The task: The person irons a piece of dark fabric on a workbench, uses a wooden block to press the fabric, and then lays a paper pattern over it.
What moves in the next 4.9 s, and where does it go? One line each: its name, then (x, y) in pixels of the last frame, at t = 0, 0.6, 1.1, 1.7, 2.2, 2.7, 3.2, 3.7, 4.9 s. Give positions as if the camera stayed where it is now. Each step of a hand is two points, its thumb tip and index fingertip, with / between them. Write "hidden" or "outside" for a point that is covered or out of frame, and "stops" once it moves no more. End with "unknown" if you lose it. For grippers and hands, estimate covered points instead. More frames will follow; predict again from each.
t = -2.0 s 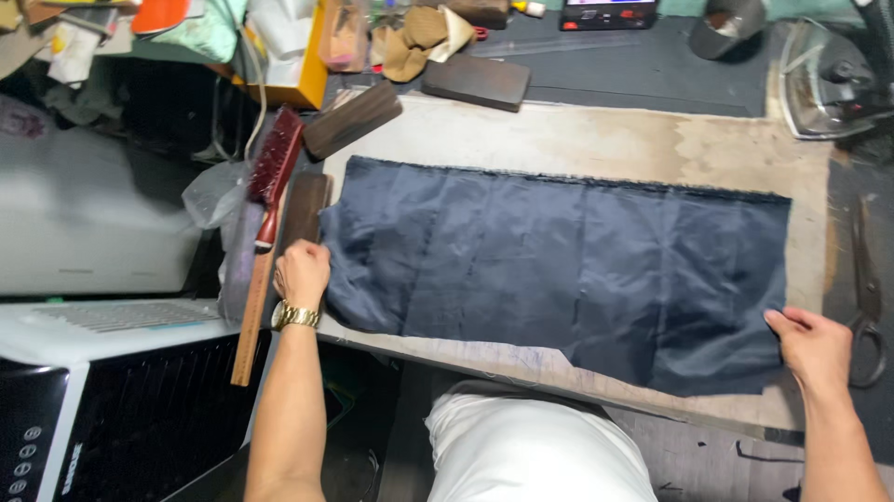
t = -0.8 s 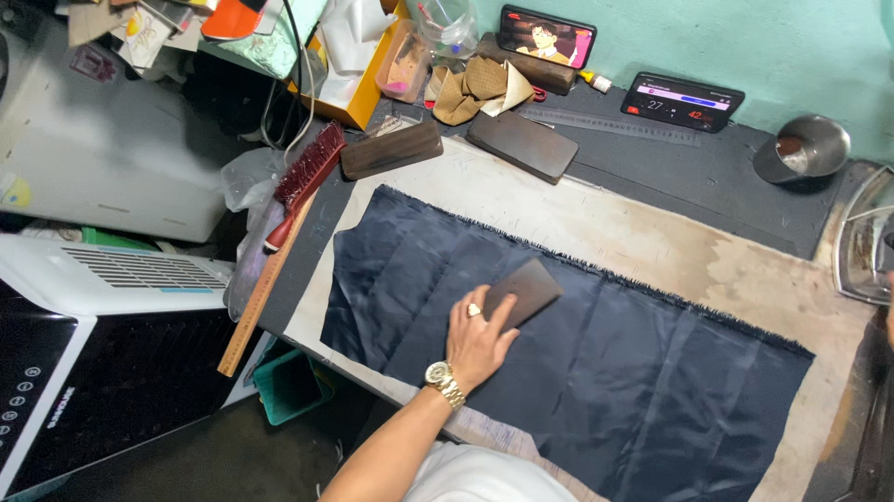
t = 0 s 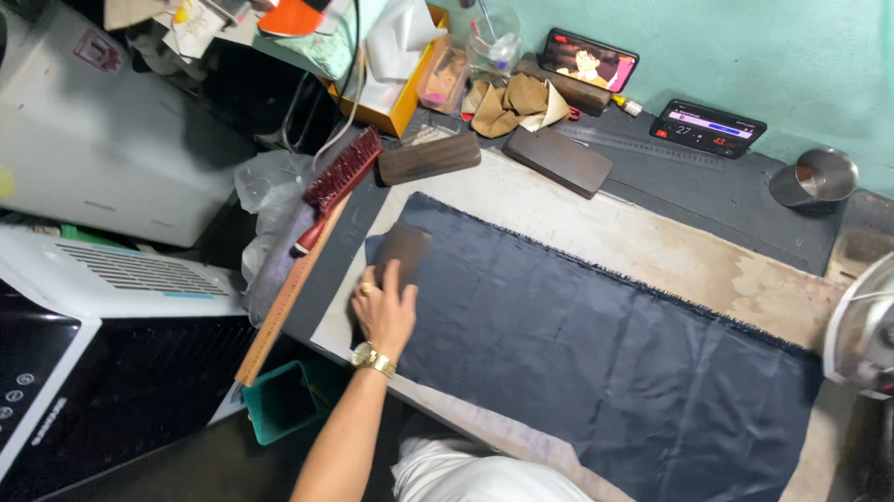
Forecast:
dark wooden pressing block: (398, 265) (272, 280) (279, 294) (276, 295) (260, 307) (256, 303) (241, 305) (247, 313) (311, 300)
steam iron with teal hose: (866, 332) (470, 301) (422, 246) (397, 258) (396, 290) (374, 327) (354, 339) (395, 254) (464, 245)
left hand: (414, 289)/(397, 261) (291, 305)/(269, 282) (293, 320)/(273, 296) (291, 324)/(270, 300) (278, 333)/(255, 311) (274, 333)/(249, 311) (264, 332)/(238, 311) (265, 340)/(241, 318) (331, 321)/(311, 300)
right hand: (862, 299)/(874, 314) (443, 271)/(474, 282) (383, 215)/(416, 227) (357, 234)/(391, 237) (354, 271)/(392, 269) (327, 318)/(362, 315) (309, 335)/(347, 326) (349, 229)/(387, 235) (425, 224)/(462, 226)

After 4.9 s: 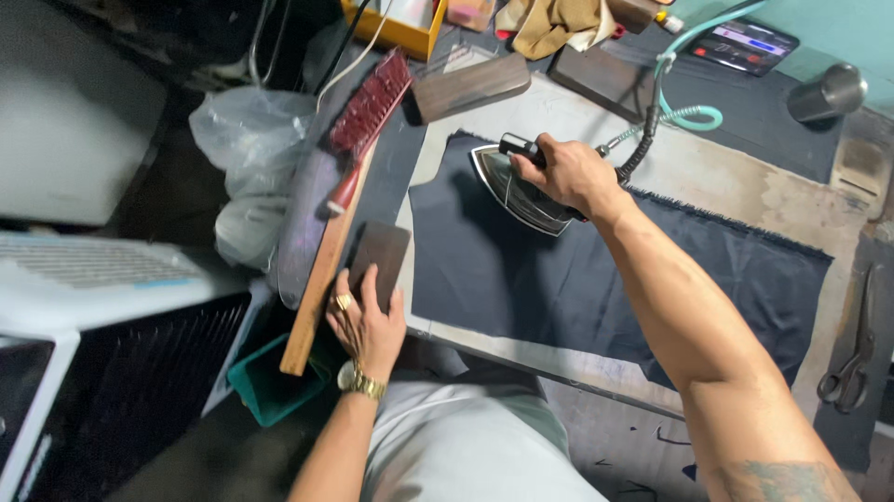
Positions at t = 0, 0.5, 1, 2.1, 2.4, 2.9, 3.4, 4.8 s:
steam iron with teal hose: (528, 185) (522, 337) (525, 220) (584, 262) (621, 197) (548, 287) (529, 208) (625, 327)
right hand: (513, 164)/(544, 163) (501, 372)/(511, 342) (496, 197)/(524, 191) (557, 254)/(579, 249) (601, 175)/(622, 172) (528, 318)/(538, 290) (504, 183)/(527, 181) (605, 347)/(614, 333)

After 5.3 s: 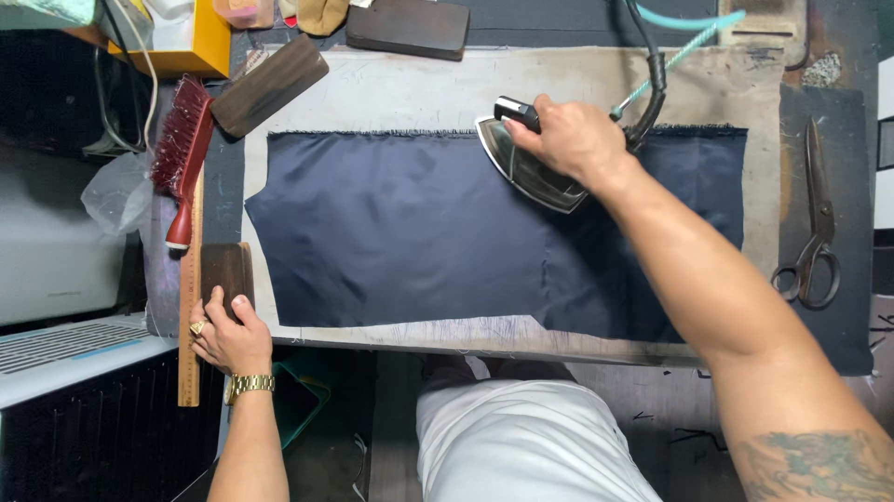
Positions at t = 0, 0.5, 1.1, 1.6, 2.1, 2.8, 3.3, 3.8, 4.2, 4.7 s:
dark wooden pressing block: (226, 283) (226, 281) (227, 280) (227, 280) (400, 277) (427, 267) stops
steam iron with teal hose: (536, 159) (527, 295) (560, 157) (556, 302) (636, 182) (663, 316) (725, 195) (729, 251) (738, 301) (736, 247)
left hand: (238, 299)/(220, 289) (237, 298)/(219, 287) (238, 298)/(220, 289) (258, 296)/(220, 287) (421, 295)/(389, 282) (445, 281)/(420, 274) stops
right hand: (506, 131)/(546, 129) (502, 328)/(529, 309) (536, 122)/(578, 129) (531, 326)/(572, 313) (618, 151)/(658, 161) (643, 362)/(663, 335) (707, 165)/(735, 180) (709, 269)/(724, 257) (714, 296)/(737, 302) (717, 237)/(733, 234)

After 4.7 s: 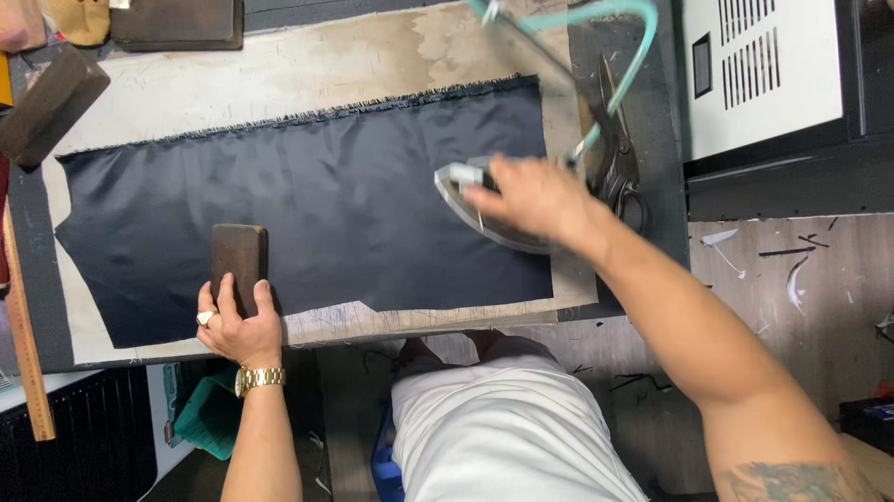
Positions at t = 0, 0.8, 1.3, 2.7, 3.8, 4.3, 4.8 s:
dark wooden pressing block: (239, 271) (234, 272) (236, 274) outside outside outside (18, 236)
steam iron with teal hose: (497, 204) (478, 150) (497, 238) (64, 319) (146, 176) (287, 147) (244, 171)
left hand: (264, 281)/(231, 277) (264, 283)/(233, 280) (264, 283)/(231, 279) (41, 396)/outside (150, 276)/(121, 253) (106, 215)/(58, 196) (142, 261)/(96, 251)
right hand: (465, 198)/(504, 190) (442, 132)/(483, 123) (472, 269)/(505, 247) (33, 338)/(67, 308) (117, 162)/(158, 144) (266, 125)/(308, 113) (211, 177)/(241, 156)

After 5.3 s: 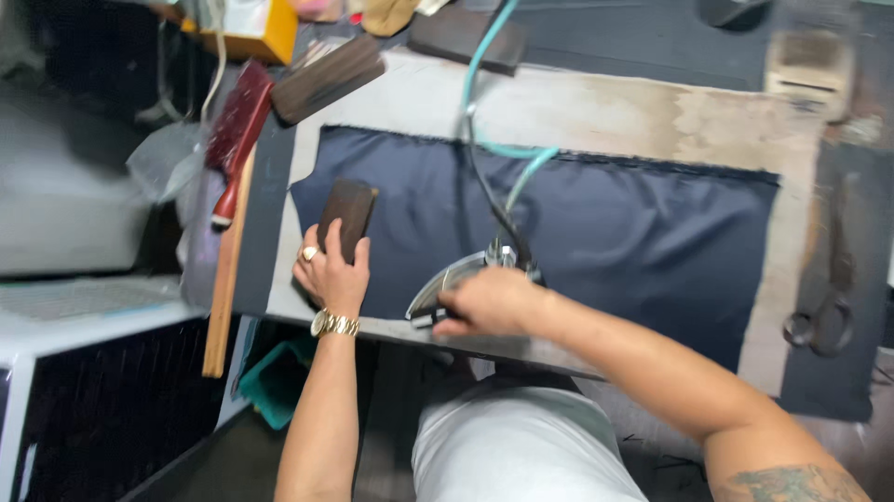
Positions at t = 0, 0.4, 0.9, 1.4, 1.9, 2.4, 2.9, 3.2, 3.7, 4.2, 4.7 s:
dark navy fabric piece: (528, 244) (528, 244) (528, 244) (528, 244) (528, 244) (528, 244) (528, 244) (528, 244) (536, 247) (557, 59) (502, 200)
dark wooden pressing block: (345, 223) (347, 220) (445, 238) (435, 234) (485, 235) (710, 304) (640, 50) stops
steam iron with teal hose: (468, 290) (560, 260) (715, 205) (672, 330) (737, 292) (794, 152) (855, 60) stops
left hand: (368, 239)/(339, 222) (369, 242)/(342, 223) (467, 261)/(446, 240) (465, 257)/(442, 236) (511, 259)/(497, 237) (686, 322)/(716, 291) (657, 148)/(678, 121) (671, 300)/(676, 291) (692, 302)/(683, 291) (379, 76)/(387, 65) (329, 252)/(318, 274)
right hand: (433, 327)/(450, 303) (548, 236)/(578, 243) (715, 172)/(733, 180) (657, 377)/(678, 352) (721, 285)/(753, 281) (806, 111)/(828, 125) (862, 97)/(880, 80) (713, 320)/(747, 306) (737, 290)/(761, 268) (729, 295)/(731, 252) (704, 317)/(691, 282)

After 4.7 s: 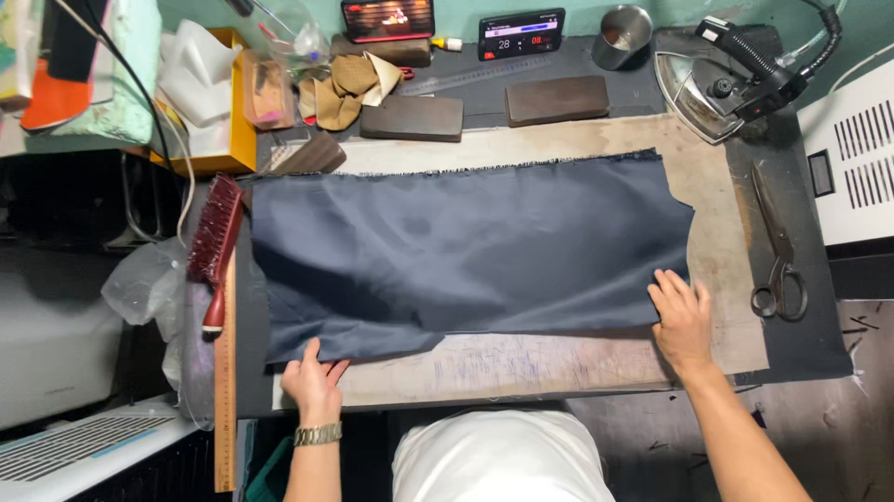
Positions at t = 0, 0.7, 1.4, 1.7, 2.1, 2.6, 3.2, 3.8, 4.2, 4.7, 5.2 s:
dark navy fabric piece: (468, 251) (499, 281) (492, 265) stops
steam iron with teal hose: (717, 84) (717, 84) (699, 85) (664, 174) (433, 293) (283, 376) (292, 288) (307, 347) (330, 226) (358, 363) (366, 259)
left hand: (315, 340)/(310, 364) (332, 368)/(311, 383) (399, 326)/(392, 308) (281, 386)/(274, 375) (229, 390)/(211, 381) (190, 442)/(175, 433) (206, 476)/(196, 467) (226, 408)/(214, 395) (231, 425)/(229, 412) (258, 399)/(251, 386) (269, 372)/(262, 359)
right hand: (672, 316)/(651, 288) (733, 163)/(746, 146) (704, 75)/(712, 36) (667, 133)/(681, 147) (404, 278)/(440, 273) (243, 393)/(280, 371) (250, 286)/(286, 265) (272, 351)/(300, 326) (291, 214)/(326, 198) (337, 400)/(364, 366) (329, 245)/(366, 231)

